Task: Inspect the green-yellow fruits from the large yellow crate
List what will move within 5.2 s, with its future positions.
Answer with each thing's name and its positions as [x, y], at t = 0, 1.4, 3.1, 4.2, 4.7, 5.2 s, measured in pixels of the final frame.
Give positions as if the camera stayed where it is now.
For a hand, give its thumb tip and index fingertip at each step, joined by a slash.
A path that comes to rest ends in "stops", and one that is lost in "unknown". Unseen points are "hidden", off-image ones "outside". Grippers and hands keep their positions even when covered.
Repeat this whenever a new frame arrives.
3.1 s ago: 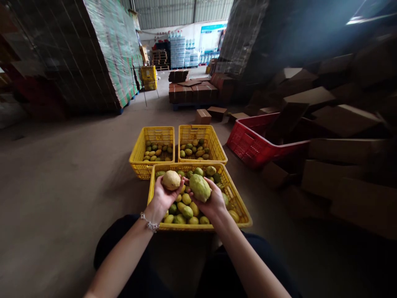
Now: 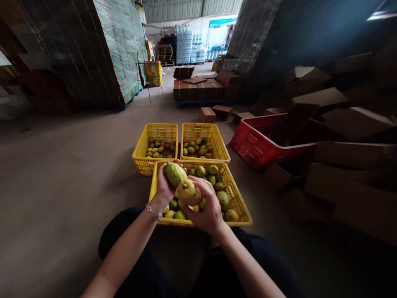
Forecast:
pale yellow round fruit: [189, 193] [207, 179] hidden hidden hidden hidden
bumpy green oval fruit: [176, 175] [179, 174] [145, 172] hidden hidden hidden
left hand: [167, 162]/[177, 161] [175, 164]/[179, 155] [138, 167]/[141, 159] unknown
right hand: [184, 201]/[190, 184] [214, 169]/[209, 159] [154, 168]/[155, 167] [210, 171]/[208, 176] [225, 168]/[222, 173] [212, 175]/[212, 179]

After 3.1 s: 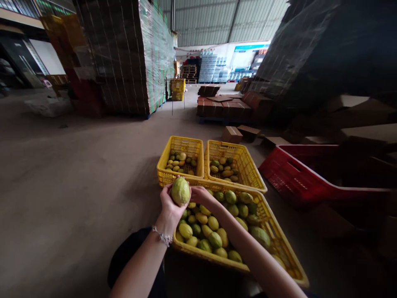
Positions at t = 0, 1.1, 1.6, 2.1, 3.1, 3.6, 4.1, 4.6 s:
light green oval fruit: [213, 238] [213, 238] [213, 238] [212, 238] hidden hidden [227, 196] [231, 201]
dark green oval fruit: hidden hidden hidden hidden [283, 211] [269, 209] [263, 210] [252, 208]
right hand: [187, 187]/[187, 186] [263, 207]/[259, 213] [285, 208]/[277, 213] [263, 211]/[260, 216] [277, 216]/[280, 201] [269, 218]/[269, 201] [253, 213]/[261, 208] [240, 210]/[247, 204]

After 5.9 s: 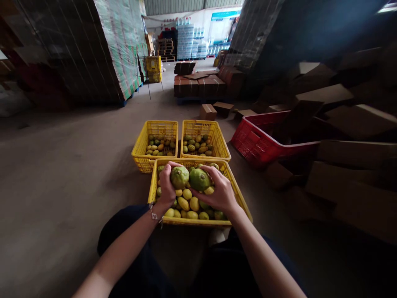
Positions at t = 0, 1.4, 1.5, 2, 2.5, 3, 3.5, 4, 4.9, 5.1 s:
light green oval fruit: [179, 176] [181, 176] [180, 176] [178, 176] [183, 179] [189, 171] [174, 175] [173, 175] [176, 174] [177, 173]
dark green oval fruit: [199, 179] [200, 181] [199, 180] [195, 177] [194, 175] [180, 187] [191, 180] stops
left hand: [168, 163]/[180, 169] [174, 159]/[186, 167] [174, 157]/[186, 164] [175, 162]/[183, 163] [179, 166]/[189, 164] [179, 163]/[192, 167] [167, 160]/[177, 165] [164, 162]/[179, 167] [172, 165]/[178, 165] [176, 164]/[179, 165]
right hand: [191, 186]/[198, 169] [189, 189]/[196, 173] [189, 185]/[198, 172] [195, 168]/[196, 175] [187, 178]/[190, 167] [176, 193]/[178, 176] [184, 185]/[192, 169] [186, 184]/[190, 172] [190, 171]/[187, 173] [188, 172]/[188, 173]

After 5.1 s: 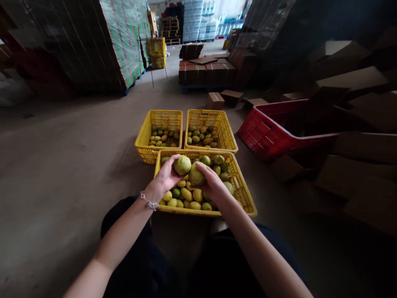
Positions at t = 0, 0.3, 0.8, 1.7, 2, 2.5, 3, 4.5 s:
dark green oval fruit: [197, 174] [200, 172] [205, 174] [204, 175] [205, 173] [206, 174] stops
left hand: [180, 155]/[184, 156] [183, 155]/[181, 154] [177, 159]/[184, 159] [174, 163]/[180, 158] [172, 157]/[177, 158] [178, 155]/[180, 158] [175, 157]/[181, 159] [173, 159]/[183, 160]
right hand: [194, 164]/[193, 164] [198, 160]/[198, 163] [207, 160]/[203, 162] [206, 165]/[202, 164] [209, 161]/[207, 164] [210, 161]/[207, 164] [212, 161]/[209, 164] [213, 165]/[211, 165]

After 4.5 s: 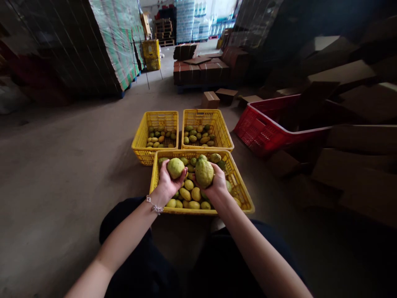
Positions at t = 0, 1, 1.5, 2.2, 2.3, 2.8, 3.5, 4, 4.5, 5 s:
light green oval fruit: [176, 168] [178, 171] [176, 167] [178, 164] [178, 164] [177, 166] [181, 165] [182, 166] [187, 161] [188, 160]
dark green oval fruit: [204, 172] [204, 171] [201, 172] [200, 172] [202, 172] [202, 173] [199, 167] [199, 167] [207, 159] [208, 161]
left hand: [169, 159]/[178, 161] [174, 163]/[181, 159] [173, 156]/[183, 158] [175, 153]/[177, 156] [175, 154]/[178, 157] [175, 161]/[183, 156] [175, 158]/[184, 160] [176, 157]/[186, 159] [195, 172]/[186, 152] [193, 169]/[189, 151]
right hand: [208, 164]/[206, 164] [208, 163]/[203, 163] [202, 159]/[197, 163] [204, 160]/[200, 162] [202, 159]/[201, 161] [205, 161]/[199, 160] [202, 161]/[190, 162] [202, 159]/[194, 163] [197, 167]/[208, 151] [202, 166]/[210, 151]

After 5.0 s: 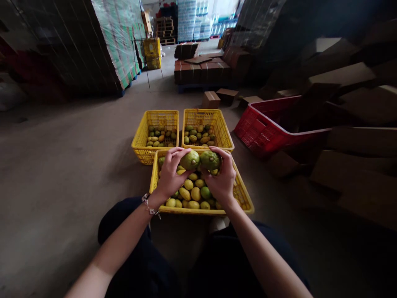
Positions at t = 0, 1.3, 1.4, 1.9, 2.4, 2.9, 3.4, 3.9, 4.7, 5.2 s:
light green oval fruit: [189, 160] [183, 154] [180, 158] [182, 159] [183, 165] [181, 164] [181, 164] [177, 161] [175, 165] [172, 163]
dark green oval fruit: [209, 161] [203, 158] [200, 158] [199, 163] [201, 168] [206, 168] [208, 170] stops
left hand: [194, 169]/[190, 151] [183, 152]/[179, 150] [186, 154]/[181, 152] [181, 150]/[184, 154] [185, 155]/[184, 157] [177, 152]/[184, 156] [182, 154]/[185, 154] [173, 151]/[184, 153] [173, 158]/[179, 154] [167, 152]/[173, 155]
right hand: [203, 166]/[211, 151] [207, 161]/[207, 152] [208, 159]/[207, 153] [200, 161]/[200, 158] [207, 155]/[201, 160] [209, 155]/[206, 159] [209, 156]/[206, 159] [208, 161]/[203, 161] stops

